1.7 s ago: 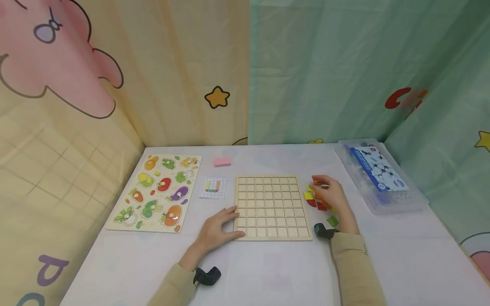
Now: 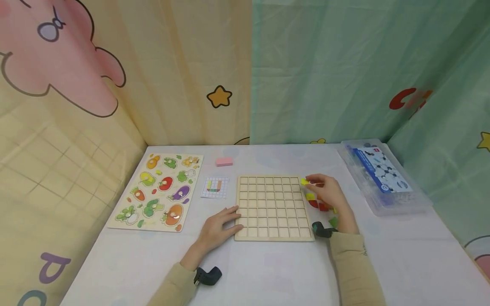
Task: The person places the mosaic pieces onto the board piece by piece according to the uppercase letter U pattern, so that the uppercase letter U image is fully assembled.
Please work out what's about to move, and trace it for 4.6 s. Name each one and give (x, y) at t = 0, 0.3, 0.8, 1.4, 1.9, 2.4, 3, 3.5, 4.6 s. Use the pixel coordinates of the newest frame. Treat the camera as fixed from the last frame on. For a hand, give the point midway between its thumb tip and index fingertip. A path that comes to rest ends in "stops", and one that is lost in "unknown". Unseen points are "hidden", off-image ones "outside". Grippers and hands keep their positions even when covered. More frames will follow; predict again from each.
yellow square tile: (305, 182) (282, 179) (254, 184) (252, 186) stops
right hand: (305, 182) (282, 179) (253, 183) (251, 186) (251, 186) (271, 181) (303, 188) (309, 194) (310, 195)

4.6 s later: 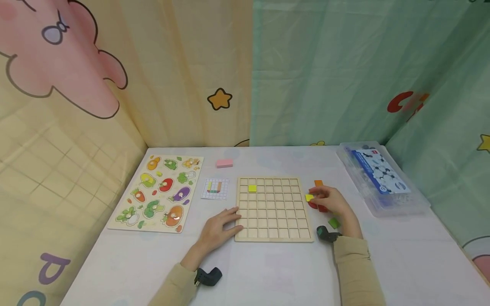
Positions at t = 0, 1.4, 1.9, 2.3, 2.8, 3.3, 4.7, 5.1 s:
yellow square tile: (309, 198) (290, 191) (259, 194) (253, 196) stops
right hand: (309, 196) (290, 186) (258, 189) (251, 190) (251, 190) (253, 190) (332, 193) (338, 199)

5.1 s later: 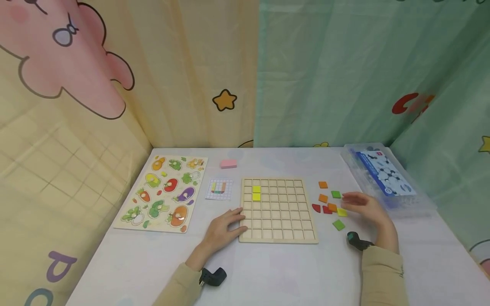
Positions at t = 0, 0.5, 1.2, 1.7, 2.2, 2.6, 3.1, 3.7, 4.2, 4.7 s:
yellow square tile: (342, 212) (342, 212) (342, 212) (341, 211) (344, 211) (333, 195) (275, 192) (256, 200) (256, 203) (256, 204)
right hand: (342, 200) (344, 206) (343, 211) (343, 212) (345, 212) (334, 197) (276, 191) (256, 200) (256, 204) (256, 205)

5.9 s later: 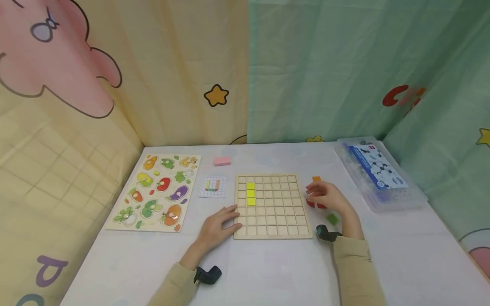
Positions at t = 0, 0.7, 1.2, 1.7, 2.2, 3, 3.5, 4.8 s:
red quarter-circle tile: (310, 203) (310, 201) (310, 202) (310, 201) (306, 197) (259, 201) (251, 208) (251, 209)
right hand: (307, 194) (311, 200) (311, 202) (310, 203) (305, 197) (257, 203) (249, 210) (249, 211)

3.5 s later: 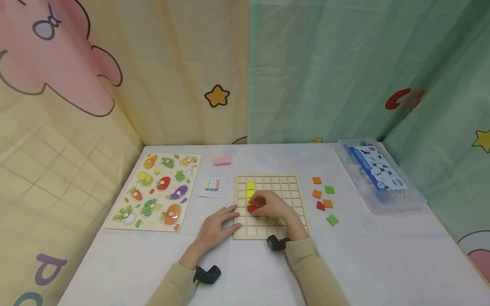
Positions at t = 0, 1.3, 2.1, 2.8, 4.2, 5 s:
green square tile: (329, 190) (329, 190) (329, 190) (329, 190) (329, 189) (302, 181)
right hand: (249, 210) (249, 211) (286, 194) (326, 185) (330, 189) (301, 182)

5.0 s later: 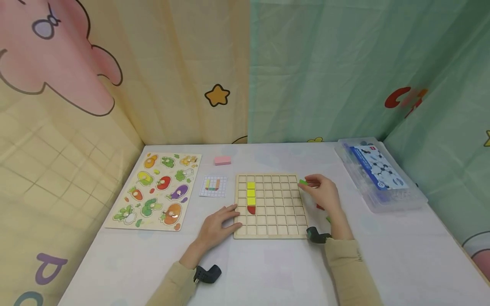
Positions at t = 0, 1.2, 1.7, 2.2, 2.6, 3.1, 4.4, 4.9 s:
green square tile: (302, 181) (261, 209) stops
right hand: (302, 181) (256, 212) (256, 212) (259, 212) (283, 196) (321, 198) (332, 215) (333, 216)

